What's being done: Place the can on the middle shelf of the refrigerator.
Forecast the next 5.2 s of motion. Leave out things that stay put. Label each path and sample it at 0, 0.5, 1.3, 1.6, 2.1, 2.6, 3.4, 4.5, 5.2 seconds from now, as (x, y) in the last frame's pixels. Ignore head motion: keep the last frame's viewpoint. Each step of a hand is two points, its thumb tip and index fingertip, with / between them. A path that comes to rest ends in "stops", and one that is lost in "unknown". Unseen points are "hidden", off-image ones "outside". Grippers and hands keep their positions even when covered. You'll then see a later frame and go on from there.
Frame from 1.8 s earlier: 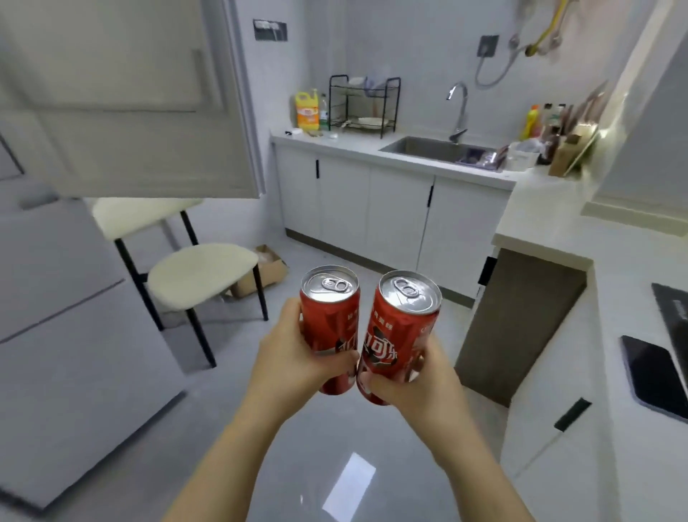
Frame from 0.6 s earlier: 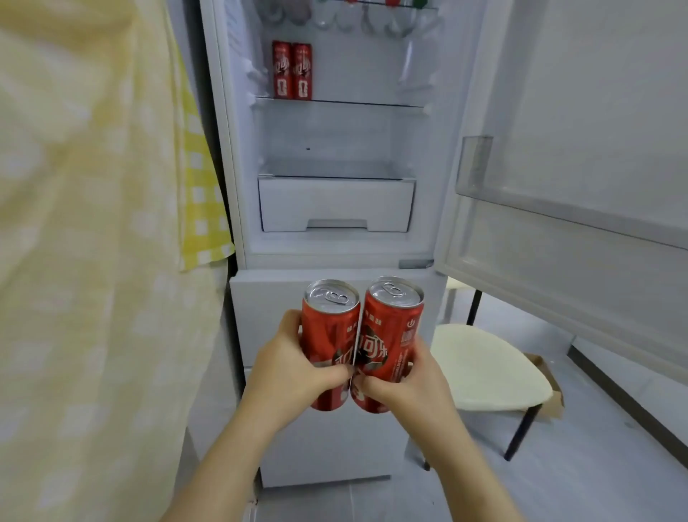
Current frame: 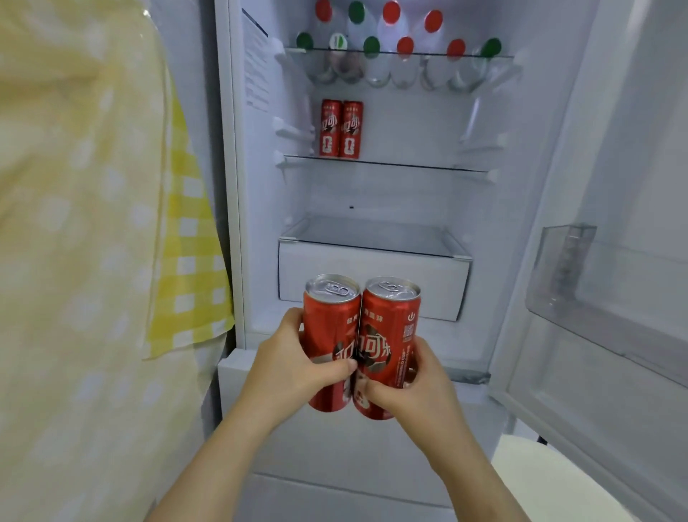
red cola can: (331, 341) (321, 222) (343, 111) (351, 118) (356, 125) (358, 126) (367, 131) stops
red cola can: (384, 348) (365, 228) (379, 114) (385, 120) (387, 127) (388, 130) stops
left hand: (357, 362)/(328, 317) (338, 225)/(308, 200) (354, 104)/(333, 94) (363, 112)/(345, 102) (370, 120)/(350, 110) (364, 127)/(352, 114) (372, 135)/(359, 128) (366, 151)/(379, 131) (370, 150)/(374, 139)
right hand: (355, 386)/(381, 332) (338, 247)/(364, 211) (351, 123)/(372, 100) (361, 127)/(379, 110) (369, 126)/(386, 116) (373, 127)/(392, 114) (374, 136)/(395, 123) (387, 141)/(392, 132) (380, 147)/(386, 139)

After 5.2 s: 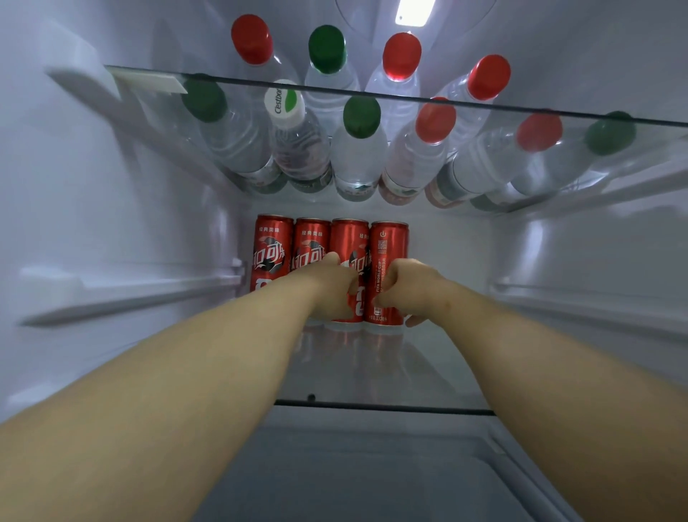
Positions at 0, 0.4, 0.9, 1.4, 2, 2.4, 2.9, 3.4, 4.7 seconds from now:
left hand: (351, 309)/(357, 284) (334, 317)/(356, 286) (343, 318)/(358, 284) (337, 297)/(340, 281) (350, 275)/(341, 242) outside/(322, 464) outside outside unknown
right hand: (373, 302)/(382, 288) (358, 315)/(376, 313) (360, 315)/(371, 291) (367, 303)/(371, 291) (354, 285)/(372, 253) outside/(384, 437) outside outside unknown

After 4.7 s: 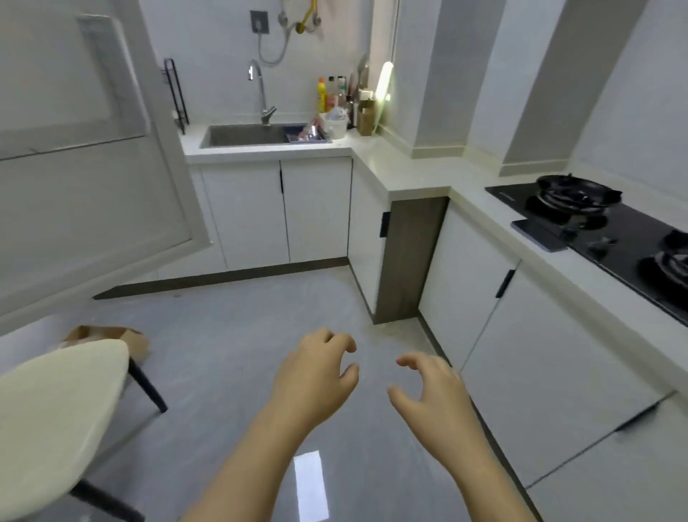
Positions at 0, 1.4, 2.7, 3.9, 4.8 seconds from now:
left hand: (362, 348)/(361, 329) outside outside outside outside
right hand: (389, 375)/(393, 346) outside outside outside outside

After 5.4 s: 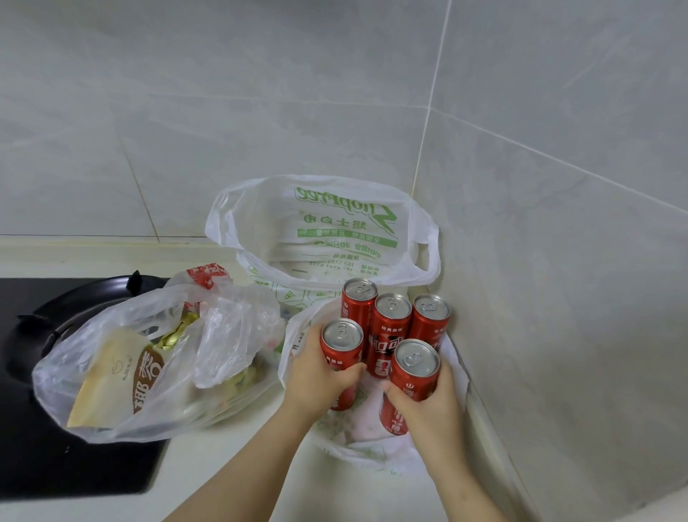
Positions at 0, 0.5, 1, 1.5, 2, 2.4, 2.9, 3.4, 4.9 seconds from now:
red cola can: (342, 362) (340, 362) (341, 366) (302, 349) outside hidden hidden hidden hidden
red cola can: (409, 385) (408, 384) (410, 385) (373, 361) (39, 441) hidden hidden hidden hidden
left hand: (365, 366)/(338, 325) (365, 371)/(336, 326) (361, 394)/(344, 344) (332, 370)/(303, 331) (54, 453)/outside unknown
right hand: (380, 387)/(406, 355) (380, 404)/(402, 363) (380, 407)/(398, 371) (341, 385)/(368, 344) (89, 473)/(128, 389) outside unknown

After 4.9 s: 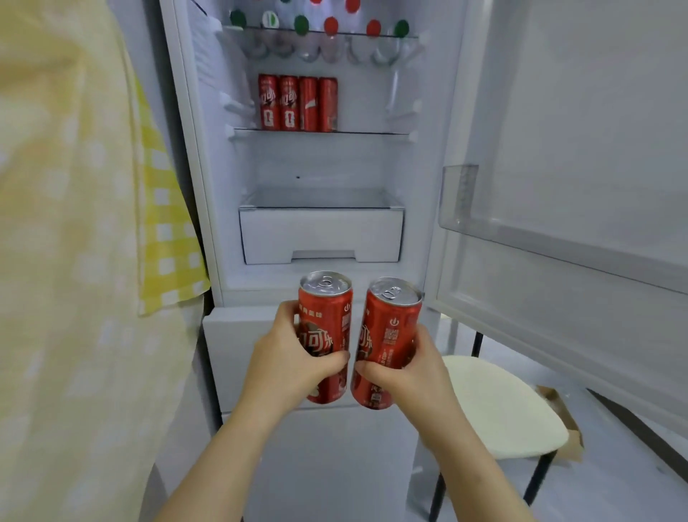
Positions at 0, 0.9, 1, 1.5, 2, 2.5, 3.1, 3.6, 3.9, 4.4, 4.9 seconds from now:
red cola can: (324, 336) (309, 143) (306, 124) (309, 76) (320, 92) (324, 95) (337, 100) (341, 103) stops
red cola can: (386, 342) (344, 146) (341, 127) (341, 78) (347, 93) (351, 97) (360, 102) stops
left hand: (350, 350)/(315, 297) (325, 149)/(309, 125) (322, 128)/(301, 105) (322, 75)/(304, 63) (332, 93)/(314, 83) (335, 99)/(323, 87) (347, 105)/(331, 91) (347, 109)/(337, 100) (351, 108)/(336, 96) (344, 100)/(343, 93) (345, 120)/(345, 114)
right hand: (355, 364)/(384, 320) (327, 154)/(342, 133) (323, 135)/(342, 113) (323, 79)/(346, 67) (331, 92)/(352, 84) (335, 98)/(354, 86) (344, 109)/(359, 98) (349, 111)/(360, 107) (353, 111)/(363, 108) (360, 102)/(367, 97) (355, 123)/(361, 118)

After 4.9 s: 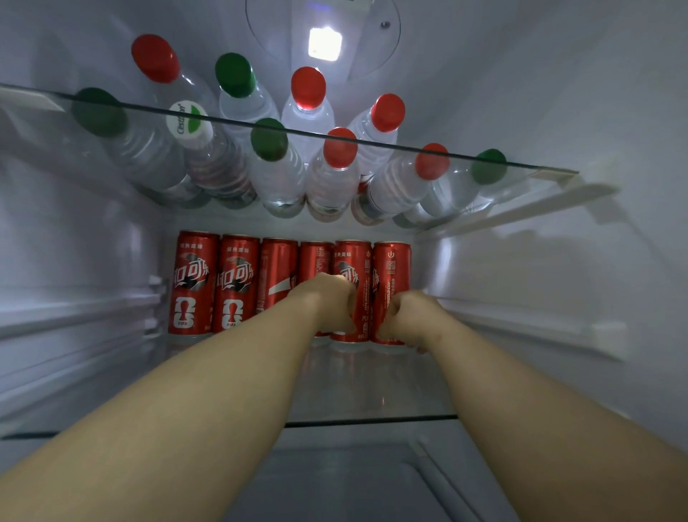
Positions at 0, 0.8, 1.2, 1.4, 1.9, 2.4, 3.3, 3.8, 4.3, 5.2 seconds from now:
left hand: (353, 324)/(351, 310) (339, 324)/(368, 296) (345, 328)/(365, 300) (346, 324)/(363, 298) (335, 319)/(335, 312) (341, 305)/(336, 299) outside outside unknown
right hand: (376, 331)/(385, 319) (373, 327)/(375, 319) (369, 322)/(373, 320) (361, 322)/(369, 311) (372, 315)/(384, 316) (365, 315)/(383, 305) outside outside unknown

